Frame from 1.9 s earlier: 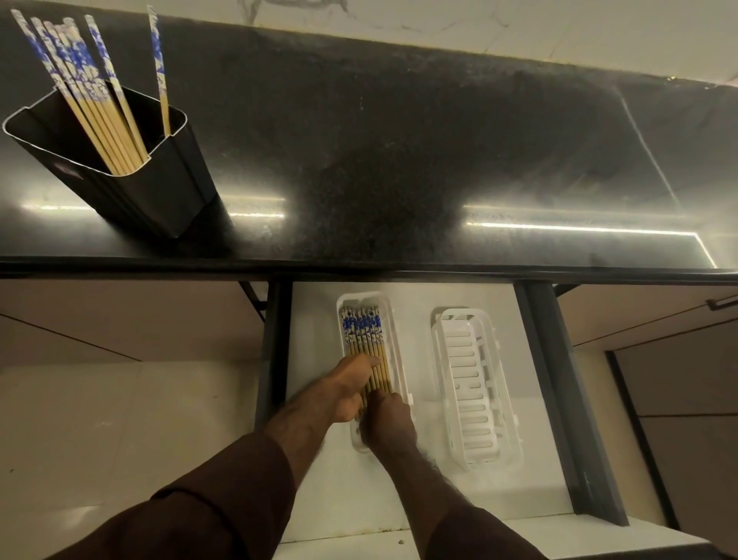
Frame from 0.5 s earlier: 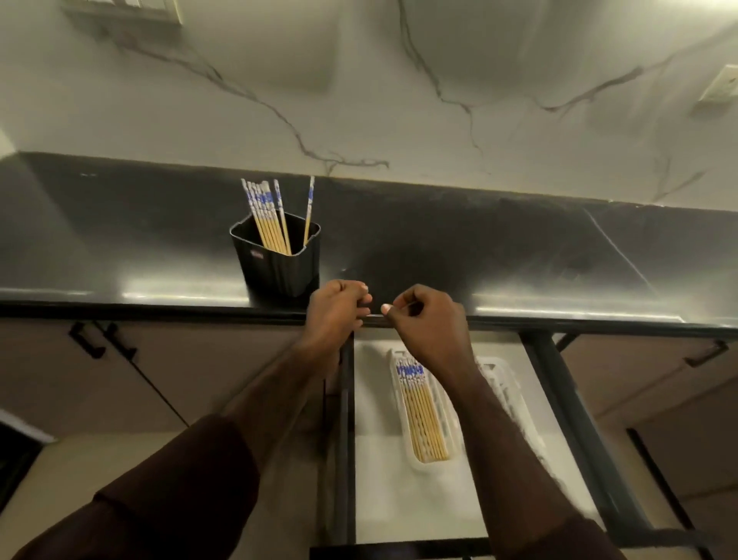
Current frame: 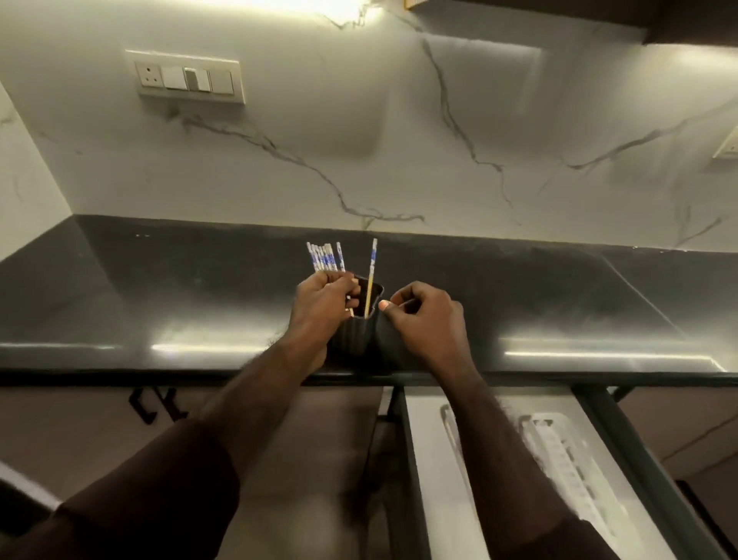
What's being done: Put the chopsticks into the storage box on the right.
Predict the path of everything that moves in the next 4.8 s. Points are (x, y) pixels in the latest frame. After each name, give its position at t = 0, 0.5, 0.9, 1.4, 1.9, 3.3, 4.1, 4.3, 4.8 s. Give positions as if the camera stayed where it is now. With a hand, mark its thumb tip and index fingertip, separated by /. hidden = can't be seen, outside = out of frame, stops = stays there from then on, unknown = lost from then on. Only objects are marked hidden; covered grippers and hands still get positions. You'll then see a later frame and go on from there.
bunch of blue-patterned wooden chopsticks: hidden hidden (318, 275) (322, 278) (322, 276) (294, 216) (539, 408) outside outside
left hand: (349, 281)/(356, 278) (289, 246)/(291, 241) (306, 252)/(302, 244) (320, 261)/(318, 259) (325, 263)/(326, 257) (288, 175)/(287, 168) (534, 312)/(539, 306) outside/(736, 436) outside
right hand: (381, 303)/(390, 303) (312, 257)/(318, 253) (321, 259)/(324, 255) (321, 270)/(322, 268) (323, 272)/(323, 271) (322, 280)/(318, 275) outside/(536, 523) outside outside

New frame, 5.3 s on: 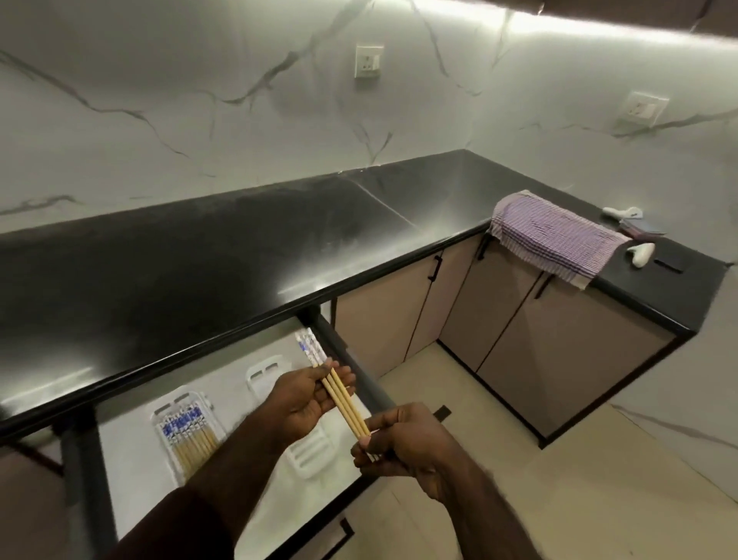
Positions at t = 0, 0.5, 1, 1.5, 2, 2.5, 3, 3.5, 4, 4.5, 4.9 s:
bunch of blue-patterned wooden chopsticks: (338, 393) (317, 405) (303, 416) (298, 413) (299, 414) (298, 415) (302, 413) (299, 391) stops
left hand: (329, 365)/(342, 371) (316, 382)/(328, 392) (301, 392)/(308, 395) (281, 381)/(303, 389) (284, 382)/(302, 391) (284, 385)/(303, 394) (283, 390)/(302, 407) (281, 384)/(297, 400) (277, 383)/(287, 386) (135, 417)/(153, 413) outside
right hand: (363, 442)/(356, 435) (346, 424)/(342, 420) (324, 437)/(322, 431) (314, 432)/(317, 426) (306, 437)/(310, 422) (302, 447)/(304, 419) (304, 442)/(308, 439) (301, 427)/(302, 419) (286, 407)/(290, 389) (161, 423)/(173, 391) outside

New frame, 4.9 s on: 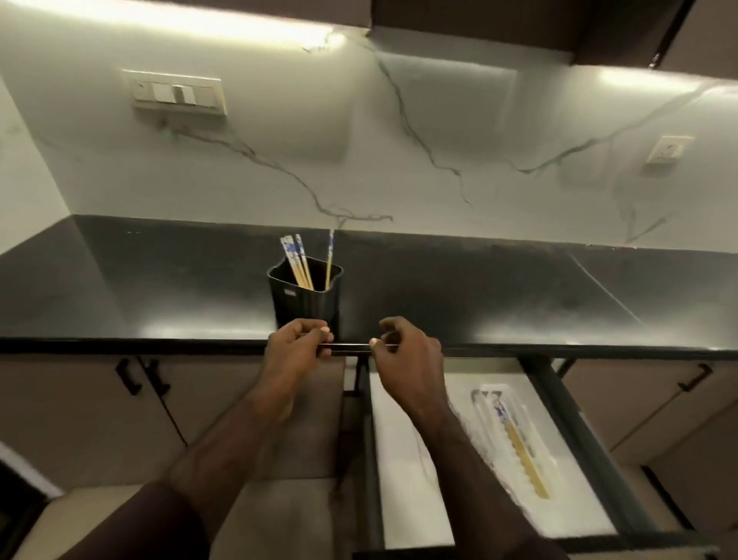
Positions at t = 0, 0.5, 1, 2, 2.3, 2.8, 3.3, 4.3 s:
bunch of blue-patterned wooden chopsticks: hidden hidden (289, 256) (292, 260) (289, 260) (288, 250) (278, 211) (449, 343)
left hand: (325, 330)/(332, 325) (246, 256)/(250, 251) (280, 241)/(279, 235) (294, 249)/(292, 246) (292, 247)/(290, 243) (291, 230)/(290, 225) (283, 173)/(281, 166) (458, 294)/(462, 294)
right hand: (370, 339)/(379, 321) (274, 270)/(286, 250) (297, 249)/(299, 241) (293, 258)/(296, 254) (289, 258)/(293, 254) (287, 253)/(291, 257) (284, 234)/(282, 224) (450, 442)/(440, 431)

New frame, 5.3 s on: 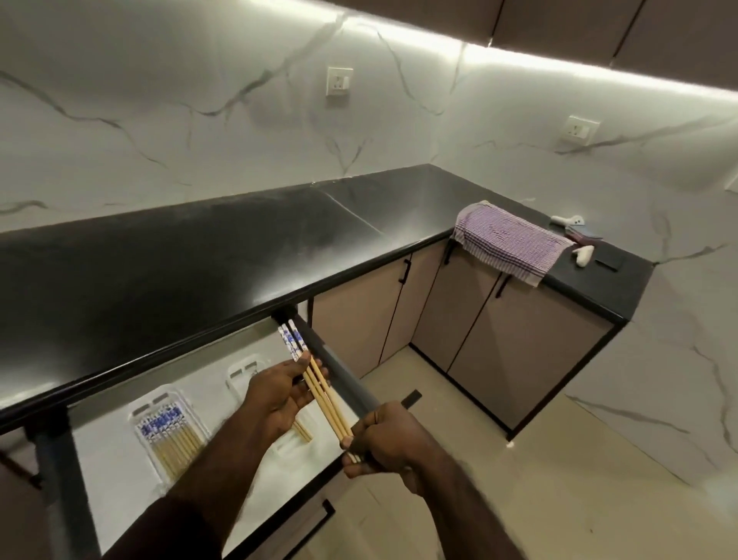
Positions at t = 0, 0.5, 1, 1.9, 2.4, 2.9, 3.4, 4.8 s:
bunch of blue-patterned wooden chopsticks: (319, 389) (300, 396) (284, 407) (269, 412) (269, 415) (270, 415) (279, 396) (279, 396)
left hand: (307, 358)/(318, 365) (294, 370)/(304, 377) (282, 380)/(287, 382) (288, 398)/(278, 398) (286, 401)/(282, 406) (289, 396)/(288, 413) (279, 385)/(281, 392) outside
right hand: (342, 441)/(341, 445) (330, 413)/(329, 413) (309, 414)/(315, 412) (290, 435)/(291, 431) (283, 440)/(285, 436) (281, 433)/(289, 424) (294, 403)/(294, 393) outside

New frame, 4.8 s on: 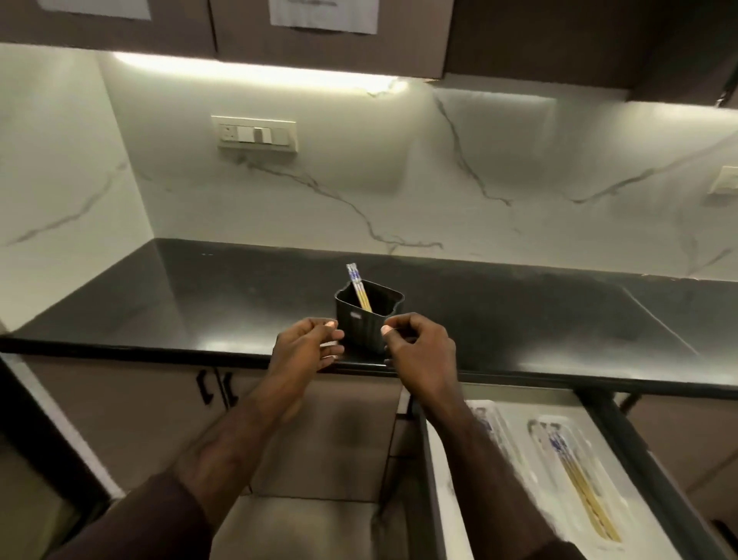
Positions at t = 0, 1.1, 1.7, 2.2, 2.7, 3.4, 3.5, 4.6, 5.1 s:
bunch of blue-patterned wooden chopsticks: (363, 298) (363, 298) (360, 292) (360, 292) (360, 247) (315, 282) (324, 287) (701, 468) (676, 465)
left hand: (330, 327)/(340, 326) (340, 261)/(340, 258) (356, 277)/(358, 276) (360, 275)/(361, 271) (356, 223)/(360, 220) (316, 226)/(322, 223) (324, 229)/(331, 226) (694, 400)/(697, 405) (652, 417)/(660, 427)
right hand: (387, 329)/(385, 323) (366, 272)/(366, 268) (357, 288)/(362, 285) (362, 297)/(360, 294) (361, 265)/(358, 261) (318, 324)/(310, 321) (328, 334)/(322, 331) outside (736, 518)/(724, 523)

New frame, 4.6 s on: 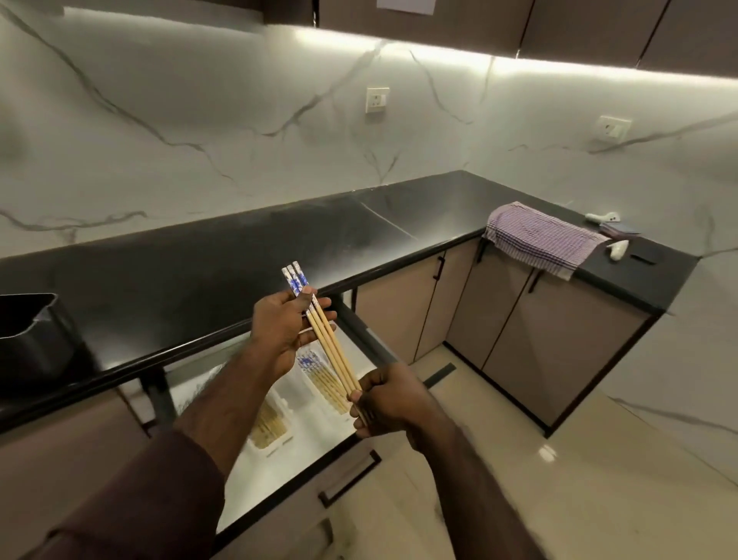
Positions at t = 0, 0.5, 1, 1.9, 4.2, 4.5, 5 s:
bunch of blue-patterned wooden chopsticks: (326, 339) (351, 336) (340, 362) (328, 370) (322, 376) (320, 371) (321, 370)
left hand: (308, 290)/(316, 291) (331, 309)/(339, 313) (329, 347)/(334, 351) (330, 356)/(329, 356) (341, 356)/(326, 377) (335, 352)/(334, 368) (313, 361)/(316, 361)
right hand: (357, 395)/(350, 400) (377, 356)/(371, 363) (366, 374)/(371, 378) (343, 386)/(345, 385) (341, 390)/(341, 397) (338, 392)/(339, 392) (329, 374)/(331, 368)

